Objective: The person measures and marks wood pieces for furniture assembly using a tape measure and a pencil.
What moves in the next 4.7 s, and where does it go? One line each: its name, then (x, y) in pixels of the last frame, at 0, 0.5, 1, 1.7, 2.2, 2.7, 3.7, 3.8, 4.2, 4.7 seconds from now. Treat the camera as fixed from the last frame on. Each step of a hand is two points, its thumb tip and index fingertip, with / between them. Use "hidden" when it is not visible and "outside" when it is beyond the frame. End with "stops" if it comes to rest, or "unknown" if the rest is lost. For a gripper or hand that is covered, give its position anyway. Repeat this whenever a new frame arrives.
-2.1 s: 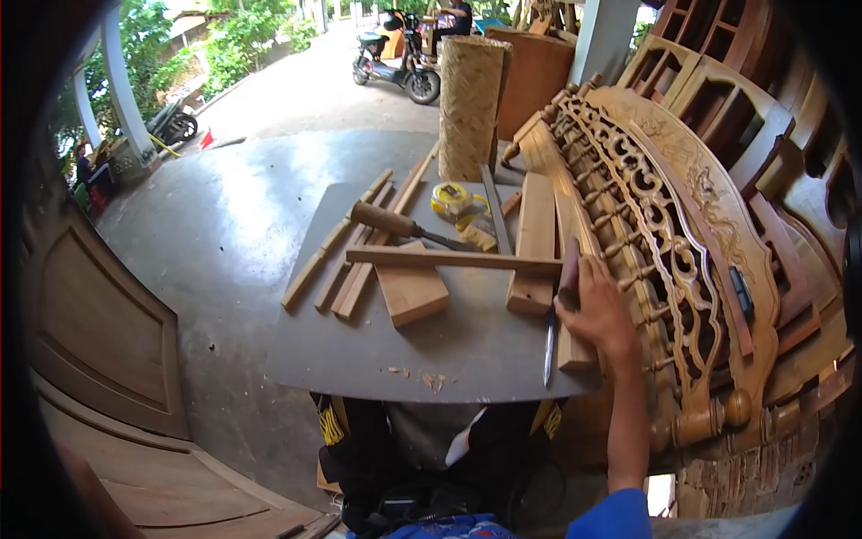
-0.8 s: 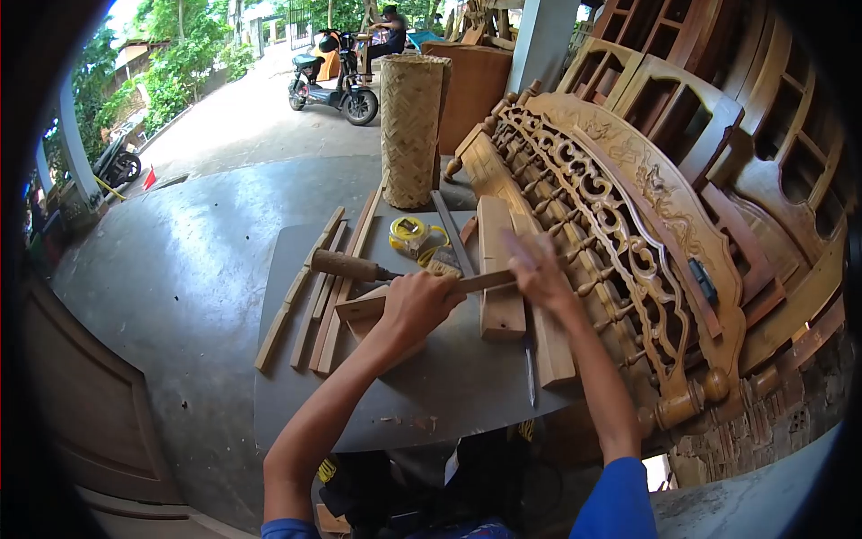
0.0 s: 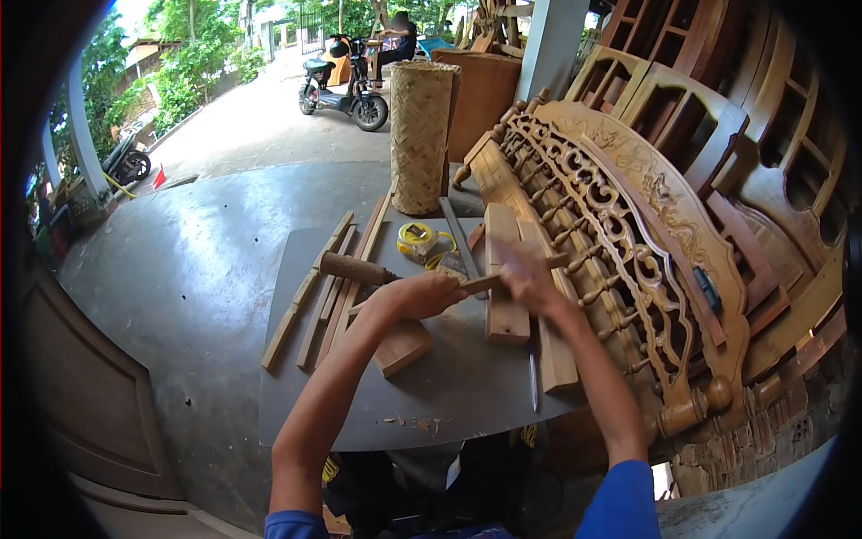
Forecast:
dark wooden slat with holes: (462, 287) (465, 292) (459, 298) (458, 312) stops
maroon sandpaper roll: (509, 260) (503, 279) (556, 235) (464, 291) stops
yellow tape measure: (418, 240) (418, 240) (418, 240) (420, 236) (481, 239) (513, 290) (611, 265) (609, 266) (607, 271) (604, 285)
left hand: (468, 297)/(450, 298) (465, 299)/(454, 297) (469, 308)/(451, 306) (436, 252)/(412, 226) (466, 283)/(509, 224) (464, 294)/(462, 299) (349, 323)/(343, 327) (347, 323)/(342, 328) (342, 322)/(336, 326) (325, 314)/(322, 315)
right hand: (508, 271)/(496, 237) (507, 291)/(500, 257) (545, 237)/(541, 226) (472, 239)/(494, 269) (461, 272)/(469, 203) (501, 329)/(511, 262) (601, 282)/(598, 246) (602, 281)/(598, 247) (599, 289)/(596, 254) (597, 302)/(595, 267)

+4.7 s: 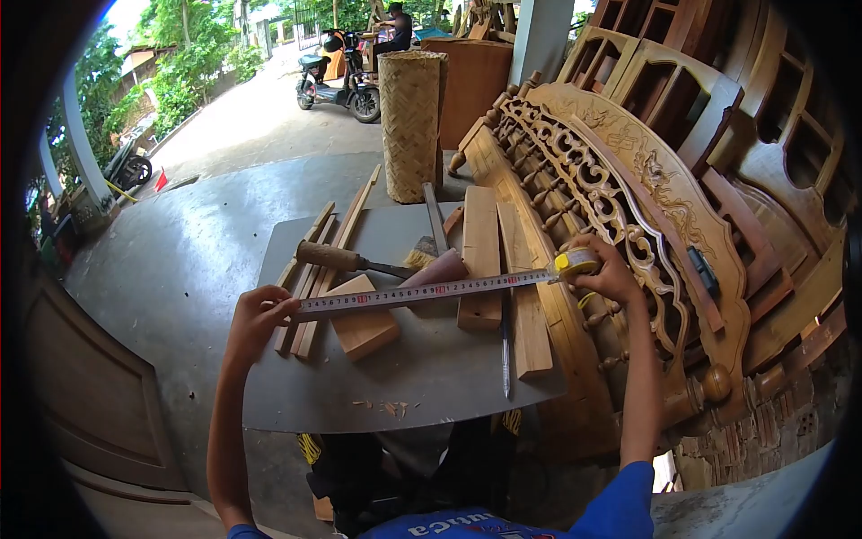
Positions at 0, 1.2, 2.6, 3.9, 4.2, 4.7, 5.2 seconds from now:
dark wooden slat with holes: (431, 299) (418, 294) (421, 316) (441, 336) (437, 335) (433, 335) (439, 357)
yellow tape measure: (576, 264) (458, 407) (440, 402) (437, 384) (433, 385) (438, 407) (437, 421)
left hand: (294, 299)/(293, 300) (417, 284)/(405, 296) (407, 312)/(414, 314) (428, 345)/(426, 337) (423, 341)/(423, 336) (404, 357)/(404, 332) (402, 388)/(402, 353)
right hand: (576, 284)/(573, 247) (471, 394)/(440, 367) (451, 396)/(420, 372) (439, 397)/(427, 351) (432, 402)/(427, 354) (439, 431)/(428, 368) (440, 447)/(425, 386)

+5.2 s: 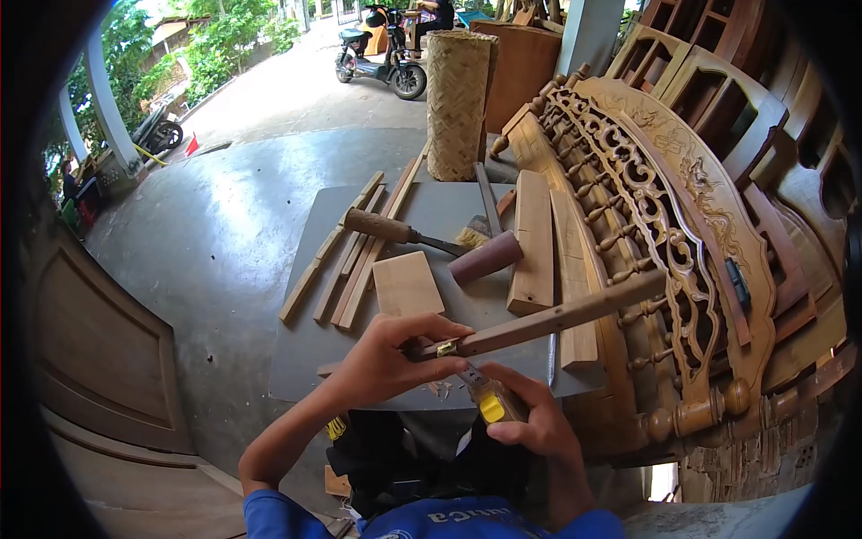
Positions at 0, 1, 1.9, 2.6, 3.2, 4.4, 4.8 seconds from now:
dark wooden slat with holes: (490, 340) (465, 325) (466, 321) (464, 320) (382, 215) (341, 133) (283, 148)
yellow tape measure: (496, 406) (499, 388) (485, 369) (495, 379) (588, 289) (557, 272) (557, 272)
left hand: (464, 369)/(464, 332) (444, 318)/(432, 351) (442, 314)/(443, 342) (441, 311)/(440, 339) (362, 244)/(386, 259) outside outside
right hand: (493, 432)/(480, 368) (500, 405)/(478, 351) (488, 394)/(470, 334) (497, 404)/(485, 353) (572, 311)/(589, 267) (483, 191)/(493, 187) (480, 188)/(495, 187)

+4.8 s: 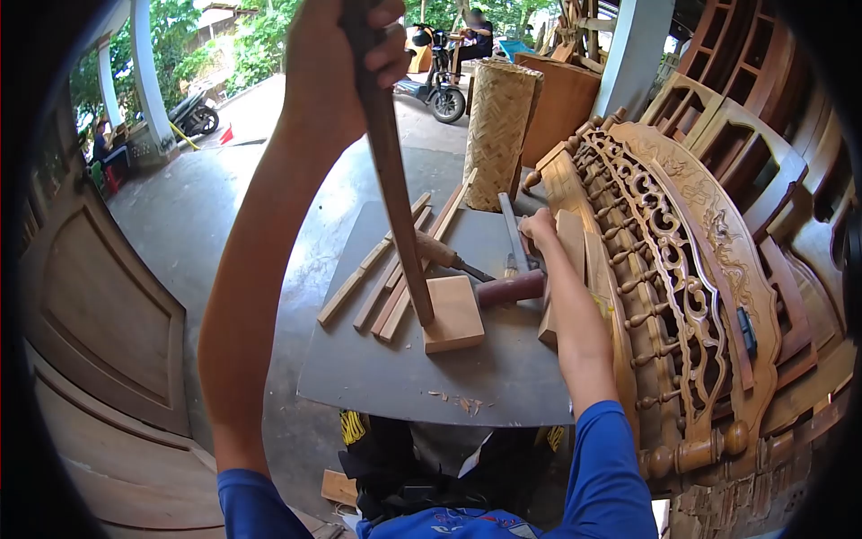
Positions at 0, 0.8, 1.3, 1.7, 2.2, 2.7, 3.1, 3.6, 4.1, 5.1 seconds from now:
dark wooden slat with holes: (388, 162) (481, 318) (493, 325) (507, 330) (505, 324) (497, 327) (495, 328) (500, 336) (496, 333) (522, 332)
wooden-handled paintbrush: (524, 252) (685, 275) (635, 364) (650, 334) (544, 388) (359, 257) (422, 267) (413, 299) (423, 352) (485, 396)
left hand: outside (349, 262)/(365, 273) (409, 310)/(407, 293) (420, 314)/(422, 297) (456, 359)/(469, 323) (375, 273)/(370, 250) (411, 268)/(408, 243) (413, 302)/(416, 287) (422, 348)/(446, 330) (464, 390)/(481, 376)
right hand: (520, 222)/(534, 222) (711, 253)/(721, 242) (624, 362)/(630, 349) (629, 333)/(637, 332) (514, 389)/(520, 367) (588, 361)/(598, 339) (592, 359)/(595, 347) (589, 368)/(595, 360) (586, 366)/(597, 361) (555, 408)/(579, 371)

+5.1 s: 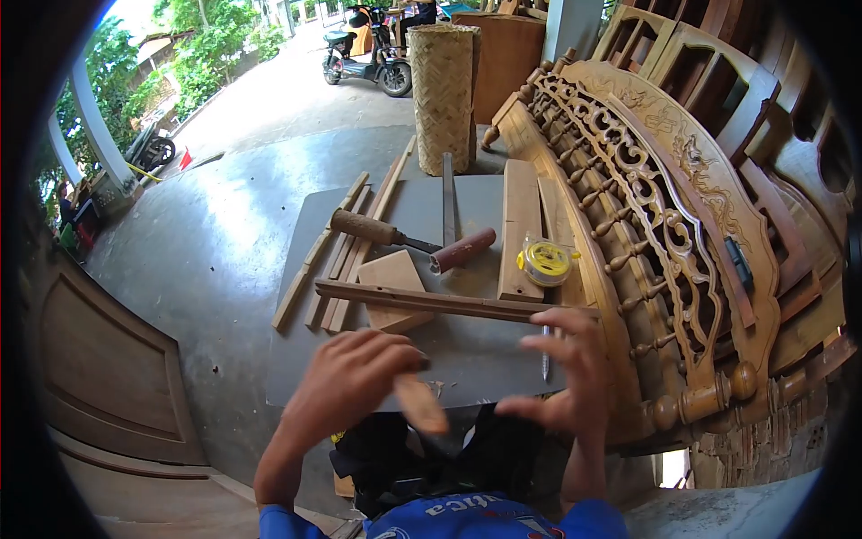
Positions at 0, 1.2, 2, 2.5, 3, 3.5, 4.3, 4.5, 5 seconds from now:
dark wooden slat with holes: (455, 305) (454, 304) (456, 299) (450, 299) (443, 305) (437, 308) (441, 303) (447, 306) (450, 299)
wooden-handled paintbrush: (408, 387) (477, 360) (521, 333) (565, 298) (613, 299) (489, 327) (362, 328) (347, 330) (394, 273)
left hand: (402, 378)/(415, 361) (390, 309)/(396, 287) (392, 311)/(402, 282) (401, 306)/(410, 289) (399, 311)/(411, 293) (401, 321)/(409, 269) (410, 339)/(419, 318) (389, 317)/(396, 296) (415, 298)/(422, 277)
right hand: (507, 387)/(524, 343) (458, 357)/(453, 342) (494, 329)/(488, 313) (531, 293)/(533, 288) (589, 297)/(594, 290) (453, 345)/(454, 334) (533, 325)/(533, 305) stops

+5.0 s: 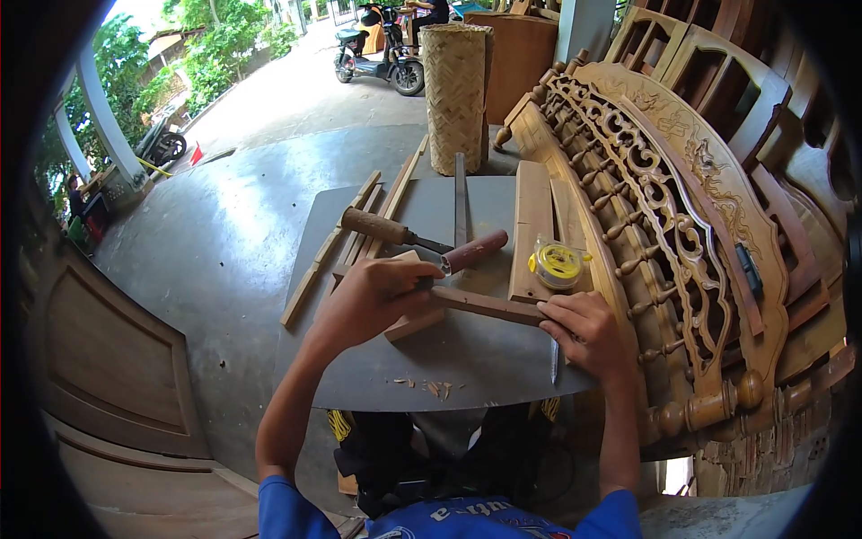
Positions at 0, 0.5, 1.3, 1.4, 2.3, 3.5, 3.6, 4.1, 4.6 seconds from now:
wooden-handled paintbrush: (404, 274) (317, 246) (538, 351) (528, 360) (580, 362) (357, 291) (385, 275) (363, 296) (448, 327)
left hand: (425, 299)/(433, 278) (336, 251)/(332, 239) (520, 404)/(501, 388) (516, 414)/(502, 393) (380, 302)/(389, 277) (362, 298)/(366, 266) (356, 304)/(361, 282) (357, 321)/(359, 304) (359, 328)/(364, 308)
right hand: (544, 326)/(545, 307) (544, 326)/(544, 307) (506, 415)/(482, 333) (503, 402)/(483, 342) (553, 354)/(552, 338) (357, 294)/(354, 283) (364, 305)/(363, 290) (352, 310)/(349, 295) (441, 334)/(419, 313)

